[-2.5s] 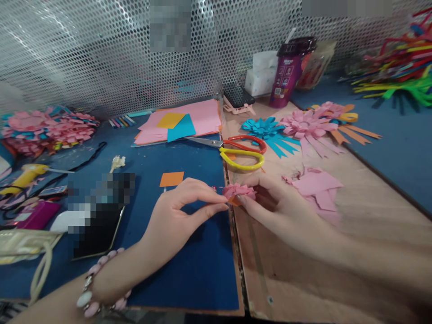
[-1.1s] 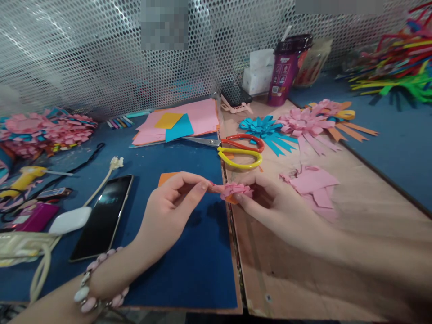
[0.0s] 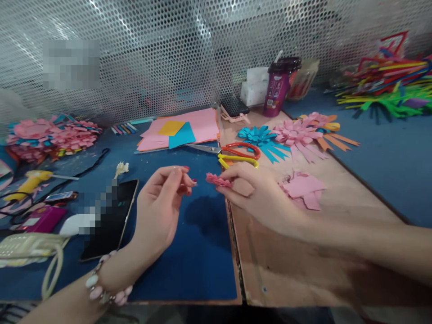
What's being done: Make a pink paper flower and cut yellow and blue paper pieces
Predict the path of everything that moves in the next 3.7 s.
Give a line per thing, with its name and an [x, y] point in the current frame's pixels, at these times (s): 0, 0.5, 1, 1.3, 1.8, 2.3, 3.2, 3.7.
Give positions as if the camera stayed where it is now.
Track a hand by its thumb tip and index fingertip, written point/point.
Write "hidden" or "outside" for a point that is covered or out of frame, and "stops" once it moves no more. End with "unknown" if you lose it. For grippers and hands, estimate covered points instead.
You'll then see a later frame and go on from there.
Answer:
pink paper flower with orange center: [218, 181] [199, 198] [199, 198] [199, 198] [204, 202] [210, 193] [215, 200] [219, 200]
left hand: [177, 170]/[184, 174] [196, 176]/[202, 179] [196, 181]/[210, 192] [196, 186]/[200, 178] [200, 194]/[201, 192] [203, 184]/[207, 180] [211, 197]/[212, 181] [208, 199]/[213, 182]
right hand: [218, 187]/[219, 183] [200, 190]/[194, 167] [216, 189]/[208, 182] [287, 182]/[270, 184] [205, 197]/[211, 190] [209, 185]/[212, 192] [217, 190]/[214, 195] [221, 188]/[229, 204]

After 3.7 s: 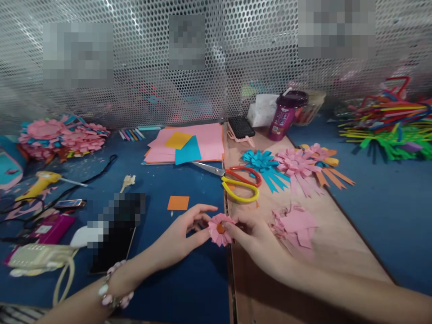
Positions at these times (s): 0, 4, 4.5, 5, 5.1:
pink paper flower with orange center: [221, 229] [209, 222] stops
left hand: [211, 230]/[216, 210] [193, 206]/[194, 184] [193, 206]/[195, 184] [189, 205]/[194, 185] [188, 205]/[193, 186]

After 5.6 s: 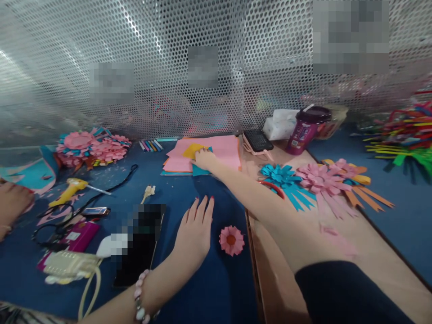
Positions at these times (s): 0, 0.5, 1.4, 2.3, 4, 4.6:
yellow paper square: [194, 150] [190, 138] [213, 200] [248, 249] [256, 260] [251, 269]
scissors with red and yellow handles: [271, 188] [271, 188] [247, 192] [235, 196] [271, 218] [266, 206]
left hand: [208, 218]/[213, 199] [207, 216]/[213, 195] [210, 203]/[210, 196] [231, 238]/[240, 232] [234, 249]/[244, 255] [234, 251]/[236, 247]
right hand: [192, 161]/[196, 154] [203, 136]/[200, 136] [251, 200]/[255, 194] [247, 220]/[239, 200] [269, 246]/[262, 220] [273, 221]/[275, 211]

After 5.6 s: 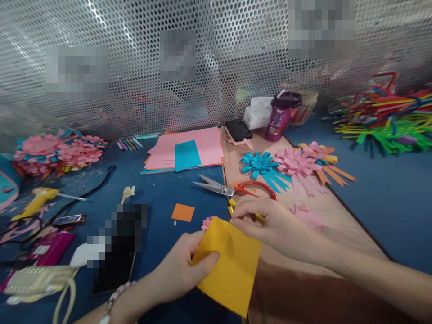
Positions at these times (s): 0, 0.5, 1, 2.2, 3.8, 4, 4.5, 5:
yellow paper square: [229, 264] [230, 272] [231, 272] [220, 240] [174, 185] [176, 186] [185, 189] [185, 189]
scissors with red and yellow handles: [236, 193] [236, 193] [236, 193] [236, 193] hidden [247, 209] [244, 213] [243, 214]
left hand: [220, 251]/[224, 252] [221, 258]/[226, 259] [222, 262]/[227, 261] [217, 233]/[217, 236] [180, 194]/[175, 182] [181, 195]/[176, 184] [187, 199]/[184, 186] [186, 199]/[185, 188]
right hand: [235, 220]/[238, 230] [241, 206]/[240, 213] [231, 225]/[230, 232] [294, 220]/[293, 228] unknown

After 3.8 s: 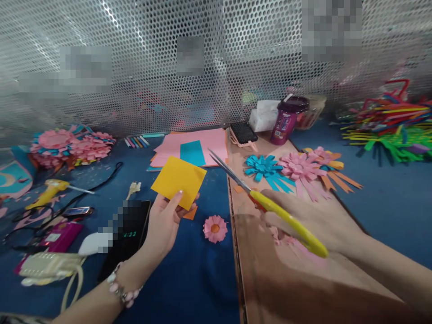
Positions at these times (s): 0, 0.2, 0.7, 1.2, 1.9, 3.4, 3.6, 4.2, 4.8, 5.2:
yellow paper square: [179, 183] [181, 184] [189, 187] [189, 187] [189, 187] stops
left hand: [185, 191]/[180, 180] [185, 193]/[181, 182] [192, 196]/[189, 184] [191, 197]/[190, 186] [191, 196]/[192, 189] [192, 198]/[192, 189] stops

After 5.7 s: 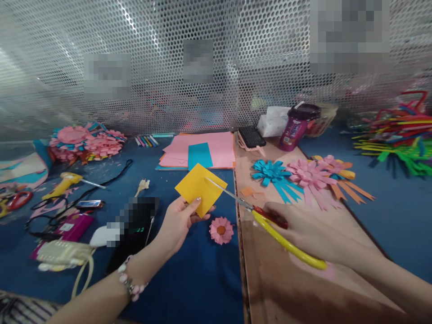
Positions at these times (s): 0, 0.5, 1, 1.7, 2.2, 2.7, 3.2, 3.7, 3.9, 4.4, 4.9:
yellow paper square: [200, 190] [200, 190] [206, 193] [206, 194] [207, 195] [207, 195] [210, 197] [210, 198] [210, 201] [185, 184] [191, 186]
scissors with red and yellow handles: [257, 213] [260, 216] [259, 216] [259, 217] [259, 217] [260, 217] [258, 215] [258, 216] [256, 216] [265, 193] [259, 191]
left hand: [204, 199]/[204, 190] [204, 199]/[205, 189] [208, 203]/[211, 194] [208, 204]/[213, 200] [208, 205]/[213, 201] [209, 204]/[214, 202] [212, 209]/[219, 210] [212, 209]/[220, 211] [212, 209]/[217, 205] [191, 187]/[198, 184] [213, 212]/[221, 199]
right hand: [267, 221]/[284, 229] [256, 222]/[272, 233] [249, 236]/[264, 233] [260, 219]/[270, 229] [258, 219]/[271, 229] [257, 219]/[269, 228] [247, 225]/[265, 226] [247, 219]/[259, 225] [248, 215]/[259, 223] [266, 195]/[274, 202] [275, 209]/[276, 207]

